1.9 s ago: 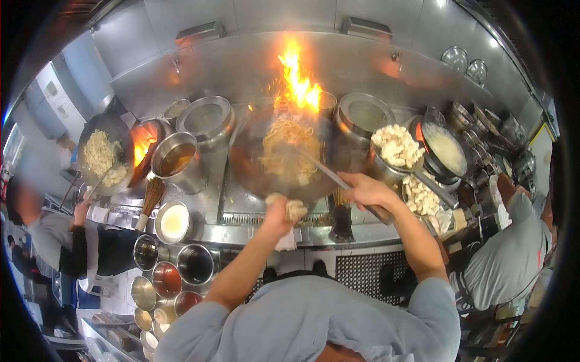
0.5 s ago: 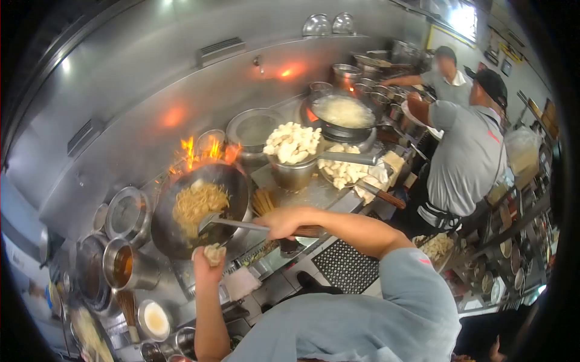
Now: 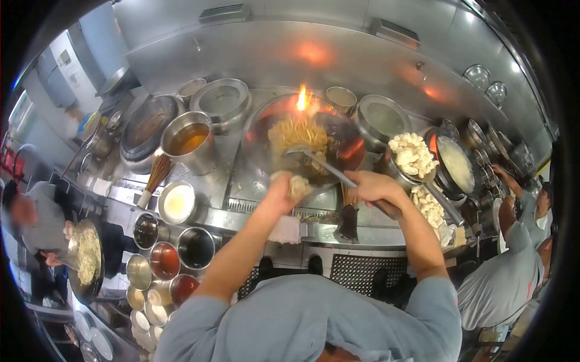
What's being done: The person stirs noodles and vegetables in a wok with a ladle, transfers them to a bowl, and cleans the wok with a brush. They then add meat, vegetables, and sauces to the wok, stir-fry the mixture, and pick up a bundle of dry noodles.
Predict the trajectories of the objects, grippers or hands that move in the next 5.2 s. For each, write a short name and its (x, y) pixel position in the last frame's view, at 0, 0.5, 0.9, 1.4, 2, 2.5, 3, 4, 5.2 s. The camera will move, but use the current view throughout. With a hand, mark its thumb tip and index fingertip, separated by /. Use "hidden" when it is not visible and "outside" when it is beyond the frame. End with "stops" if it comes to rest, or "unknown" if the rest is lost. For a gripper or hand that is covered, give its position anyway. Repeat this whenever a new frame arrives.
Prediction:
large black wok: (303, 145) (304, 141) (299, 148) (299, 149) (300, 153) (300, 151) (297, 191) outside outside
long steel ladle: (337, 174) (332, 168) (347, 190) (349, 175) (336, 201) (315, 221) (341, 208) outside outside
beige cloth: (295, 186) (291, 183) (289, 185) (279, 178) (277, 200) (277, 211) (303, 247) outside outside
stir-fried noodles with vegetables: (299, 143) (299, 146) (297, 148) (296, 153) (299, 162) (298, 162) (296, 206) outside outside
left hand: (291, 174)/(298, 176) (290, 175)/(295, 179) (290, 173)/(294, 172) (279, 170)/(280, 170) (281, 190)/(281, 187) (278, 198)/(284, 204) (306, 239)/(306, 233) outside outside
right hand: (353, 193)/(345, 179) (343, 185)/(341, 181) (363, 211)/(355, 190) (355, 190)/(356, 194) (340, 200)/(333, 208) (310, 252)/(308, 257) (347, 210)/(347, 214) outside outside

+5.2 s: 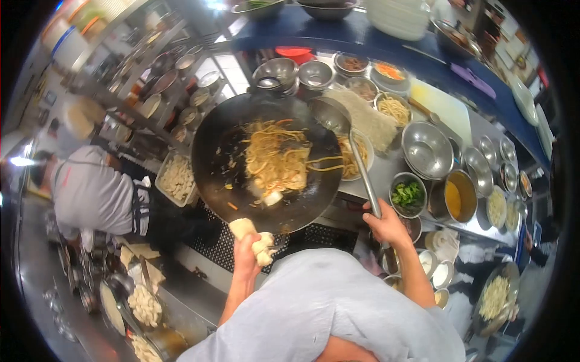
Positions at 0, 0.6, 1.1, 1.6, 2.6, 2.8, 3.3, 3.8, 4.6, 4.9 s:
large black wok: (266, 163) (260, 168) (255, 167) (263, 160) (262, 163) (266, 162) (263, 163) (257, 162) (272, 166) (307, 175)
long steel ladle: (364, 176) (346, 192) (352, 193) (380, 179) (390, 164) (341, 159) (355, 160) (391, 166) (385, 191) (343, 250)
beige cloth: (255, 241) (251, 239) (248, 239) (247, 235) (246, 235) (249, 239) (250, 241) (246, 232) (230, 242) (245, 218)
stir-fried noodles with vegetables: (276, 161) (288, 170) (295, 166) (290, 158) (290, 163) (294, 163) (322, 162) (349, 158) stops
left hand: (254, 236)/(256, 228) (252, 236)/(252, 223) (248, 234)/(248, 226) (245, 229)/(250, 225) (246, 229)/(248, 224) (248, 233)/(250, 227) (250, 235)/(250, 227) (248, 227)/(242, 216) (231, 236)/(241, 234) (249, 218)/(258, 210)
right hand: (366, 218)/(367, 210) (385, 200)/(380, 195) (390, 202)/(384, 194) (408, 187)/(403, 181) (417, 180)/(415, 174) (363, 180)/(354, 164) (386, 173)/(380, 166) (423, 183)/(419, 177) (379, 236)/(376, 231) (312, 275)/(311, 273)

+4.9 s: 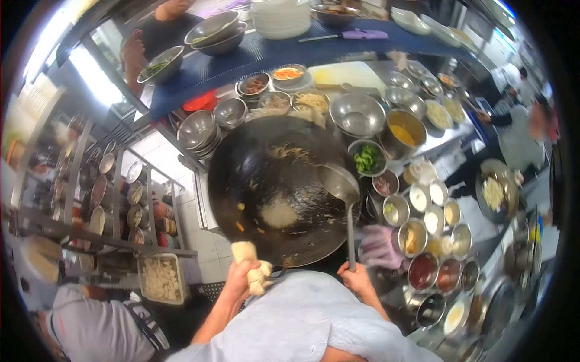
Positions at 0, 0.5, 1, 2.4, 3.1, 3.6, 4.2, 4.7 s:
large black wok: (283, 191) (417, 314) outside outside stops
long steel ladle: (351, 235) outside hidden hidden outside outside outside outside
beige cloth: (253, 267) (351, 322) outside outside outside outside outside outside
left hand: (257, 264)/(258, 253) (356, 329)/(379, 305) outside outside outside outside outside outside
right hand: (342, 274)/(340, 273) outside outside unknown

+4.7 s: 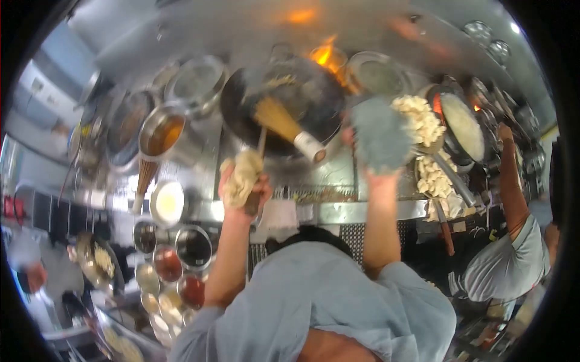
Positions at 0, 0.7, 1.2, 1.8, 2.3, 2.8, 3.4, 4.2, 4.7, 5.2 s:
long steel ladle: (262, 145) (257, 151) (246, 149) (219, 193) (222, 195) (224, 199) stops
beige cloth: (241, 178) (238, 179) (236, 174) (242, 239) (241, 223) (241, 225) (244, 246) (260, 192) (275, 157) (282, 156)
bamboo wok brush: (288, 128) (279, 127) (297, 110) (257, 126) (260, 97) (271, 108) (275, 118) (312, 84) (331, 88) (319, 99)
dark gray rag: (379, 136) (310, 128) (324, 103) (284, 118) hidden hidden hidden (328, 84) (345, 87) (340, 97)
left hand: (227, 164)/(251, 162) (226, 169)/(250, 166) (232, 164)/(244, 162) (251, 247)/(229, 230) (249, 226)/(233, 218) (248, 227)/(230, 220) (241, 245)/(247, 232) (242, 182)/(260, 178) (280, 152)/(273, 146) (286, 150)/(277, 148)
right hand: (402, 129)/(380, 107) (314, 136)/(308, 115) (326, 113)/(318, 96) (274, 137)/(268, 123) (275, 108)/(277, 94) (286, 119)/(287, 103) (297, 126)/(298, 111) (333, 87)/(331, 82) (359, 96)/(346, 89) (353, 103)/(333, 97)

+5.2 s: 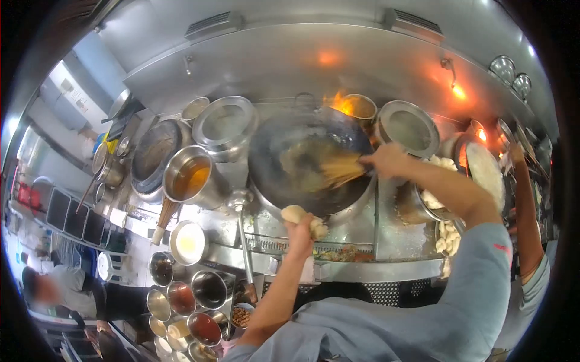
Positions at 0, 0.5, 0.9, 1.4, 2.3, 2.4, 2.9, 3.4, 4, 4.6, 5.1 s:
large black wok: (311, 161) (315, 160) (314, 156) (302, 182) (340, 163) (349, 172) (312, 178) (315, 175) (315, 175) (316, 165) (310, 165)
long steel ladle: (245, 244) (245, 244) (245, 244) (245, 244) (245, 244) (245, 244) (244, 243) (244, 242) (283, 236) (425, 140) (418, 178)
beige cloth: (305, 221) (302, 221) (293, 215) (244, 211) (302, 193) (302, 213) (264, 219) (277, 248) (232, 291) (290, 218) (272, 278)
bamboo wok brush: (348, 167) (330, 191) (287, 165) (377, 207) (322, 203) (354, 164) (369, 234) (369, 238) stops
dark gray rag: (369, 165) (352, 195) (366, 216) (381, 239) (343, 232) (354, 196) (370, 256) (372, 268) stops
left hand: (310, 216)/(301, 212) (308, 216)/(304, 212) (298, 210)/(290, 203) (250, 212)/(228, 198) (308, 216)/(296, 183) (311, 232)/(304, 204) (269, 223)/(254, 215) (274, 245)/(271, 231) (213, 283)/(237, 273) (291, 212)/(293, 210) (268, 274)/(281, 270)
right hand: (381, 172)/(362, 163) (366, 200)/(352, 190) (307, 193)/(305, 177) (375, 249)/(390, 226) (340, 249)/(348, 217) (341, 213)/(354, 192) (363, 267)/(381, 247) (245, 285)/(243, 285) (303, 301)/(299, 291) (433, 135)/(434, 137) (443, 200)/(421, 190)

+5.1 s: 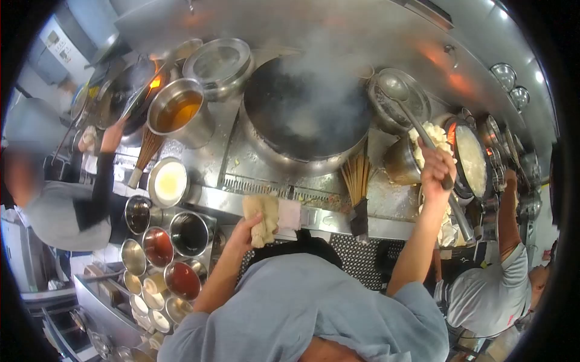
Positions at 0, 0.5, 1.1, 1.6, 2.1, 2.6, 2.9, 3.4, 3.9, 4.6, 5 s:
large black wok: (306, 109) (306, 109) (306, 109) (306, 109) (306, 109) (306, 109) (306, 109) (306, 109) (308, 105) (308, 103) (298, 119)
long steel ladle: (419, 129) (354, 156) (241, 191) (237, 195) stops
beige cloth: (261, 218) (250, 236) (240, 224) (239, 229) (256, 221) (245, 237) (235, 252) (227, 250) (294, 156) (288, 157) (243, 152)
bamboo wok brush: (357, 190) (357, 190) (357, 190) (371, 195) (285, 91) (300, 93) (343, 101) (345, 95) (352, 107) (289, 89) (361, 113)
dark gray rag: (359, 219) (359, 219) (359, 219) (361, 221) (305, 96) (315, 101) (359, 106) (363, 98) (370, 107) (307, 98) (388, 126)
left hand: (258, 212)/(270, 211) (246, 232)/(264, 223) (240, 219)/(245, 216) (244, 227)/(235, 215) (256, 225)/(264, 212) (235, 234)/(255, 223) (224, 244)/(244, 235) (214, 240)/(237, 234) (298, 152)/(291, 146) (293, 152)/(287, 144) (245, 146)/(238, 141)
right hand: (442, 151)/(422, 139) (358, 209)/(364, 183) (249, 253)/(249, 242) (370, 229)/(378, 215) (313, 111)/(304, 89) (321, 115)/(316, 98) (367, 116)/(357, 98) (371, 112)/(360, 91) (383, 118)/(367, 100) (318, 113)/(310, 92) (397, 149)/(389, 120)

